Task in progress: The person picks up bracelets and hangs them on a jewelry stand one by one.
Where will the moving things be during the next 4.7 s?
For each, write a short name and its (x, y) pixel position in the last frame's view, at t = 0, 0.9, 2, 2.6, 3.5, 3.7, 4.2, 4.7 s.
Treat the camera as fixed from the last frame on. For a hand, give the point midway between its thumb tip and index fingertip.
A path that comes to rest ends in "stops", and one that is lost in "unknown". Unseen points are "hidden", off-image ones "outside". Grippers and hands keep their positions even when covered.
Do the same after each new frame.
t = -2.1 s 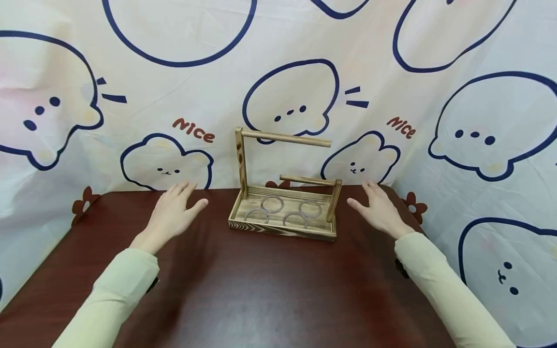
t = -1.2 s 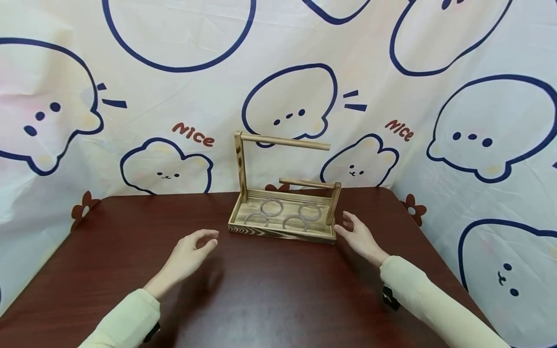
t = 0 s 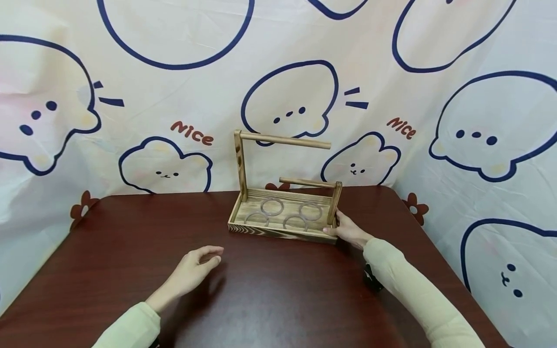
wooden jewelry stand with tray: (284, 209) (282, 210) (282, 210) (278, 218) (275, 229) stops
translucent lilac bangle: (311, 212) (307, 212) (308, 212) (304, 218) (301, 227) (301, 228) stops
translucent lilac bangle: (295, 223) (293, 226) (294, 226) (291, 232) (288, 245) (288, 247) stops
left hand: (216, 253) (216, 248) (231, 216) (226, 227) (218, 243) unknown

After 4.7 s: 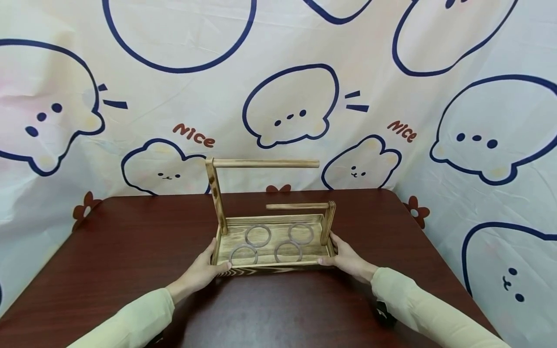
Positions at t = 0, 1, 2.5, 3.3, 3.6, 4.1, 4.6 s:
left hand: (217, 249) (217, 250) (281, 248) (299, 231) (305, 232) (307, 237) (307, 237)

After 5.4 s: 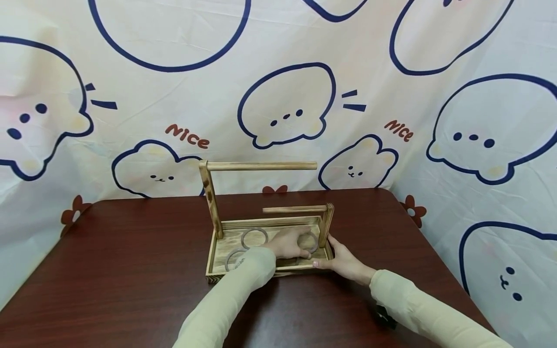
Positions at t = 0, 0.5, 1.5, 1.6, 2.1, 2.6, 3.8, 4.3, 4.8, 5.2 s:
translucent lilac bangle: (307, 242) (307, 242) (302, 239) (301, 240) (298, 249) (291, 251) (264, 244) (253, 235) (245, 223) (248, 216)
left hand: (307, 241) (306, 241) (303, 237) (303, 238) (300, 248) (292, 249) (264, 243) (253, 233) (243, 222) (248, 214)

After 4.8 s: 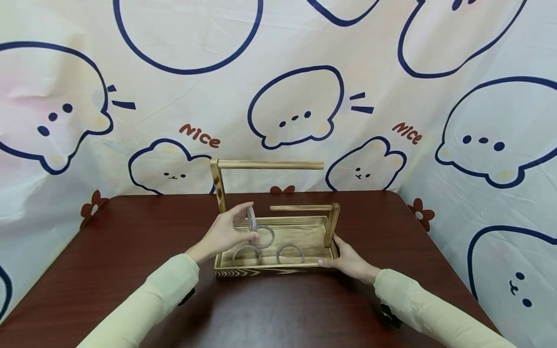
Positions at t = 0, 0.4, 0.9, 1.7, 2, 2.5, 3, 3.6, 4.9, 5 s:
translucent lilac bangle: (252, 219) (255, 213) (263, 210) (277, 208) (282, 206) (291, 202) (298, 202) (309, 203) (319, 211) (319, 212)
left hand: (251, 219) (255, 211) (263, 209) (276, 206) (281, 205) (290, 203) (297, 202) (308, 203) (317, 211) (317, 212)

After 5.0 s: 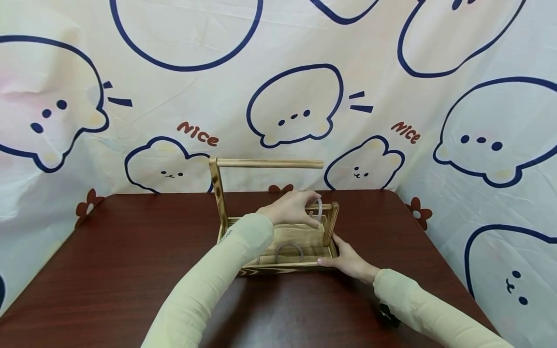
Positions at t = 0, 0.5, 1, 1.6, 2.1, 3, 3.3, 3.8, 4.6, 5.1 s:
left hand: (317, 212) (316, 212) (318, 208) (317, 200) (306, 193) (267, 205) (261, 220) (265, 244) (284, 250) (285, 249)

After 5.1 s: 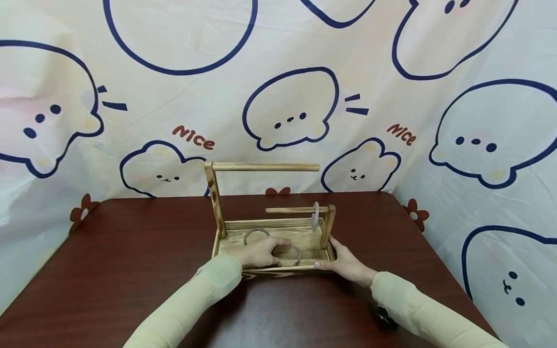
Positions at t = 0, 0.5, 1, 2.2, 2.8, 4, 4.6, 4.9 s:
translucent lilac bangle: (286, 255) (288, 252) (288, 250) (289, 250) (288, 240) (284, 245) (278, 244) (271, 242)
left hand: (282, 252) (283, 249) (285, 247) (289, 250) (288, 239) (283, 242) (277, 242) (270, 241)

